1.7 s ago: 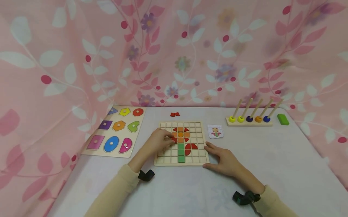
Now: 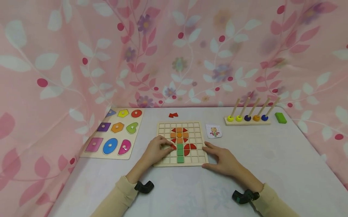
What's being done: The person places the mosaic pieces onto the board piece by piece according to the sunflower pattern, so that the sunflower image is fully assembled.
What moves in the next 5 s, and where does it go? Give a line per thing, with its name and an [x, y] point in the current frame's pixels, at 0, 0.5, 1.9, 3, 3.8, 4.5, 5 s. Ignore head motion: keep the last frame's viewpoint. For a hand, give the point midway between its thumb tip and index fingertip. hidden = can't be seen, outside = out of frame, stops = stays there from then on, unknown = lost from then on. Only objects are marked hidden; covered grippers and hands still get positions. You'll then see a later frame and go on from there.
red quarter-circle mosaic piece: [171, 115] [171, 115] [171, 115] [171, 115] [169, 117] [166, 121] [163, 145]
left hand: [172, 148] [172, 148] [172, 148] [172, 114] [170, 117] [168, 123] [165, 146]

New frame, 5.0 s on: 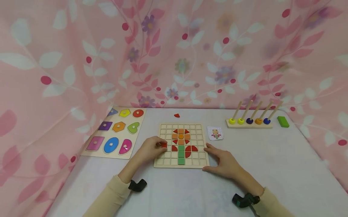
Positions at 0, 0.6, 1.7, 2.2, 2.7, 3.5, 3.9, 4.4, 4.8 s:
red quarter-circle mosaic piece: [177, 116] [177, 116] [177, 116] [177, 116] [177, 116] [178, 113] [178, 115] [175, 127] [172, 151]
left hand: [166, 147] [168, 148] [169, 148] [172, 126] [176, 115] [179, 114] [178, 116] [175, 129] [173, 152]

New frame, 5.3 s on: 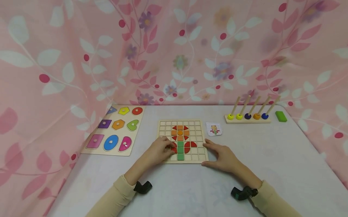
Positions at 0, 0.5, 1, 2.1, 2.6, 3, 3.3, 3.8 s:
left hand: [174, 151] [173, 151] [167, 138] [159, 152] stops

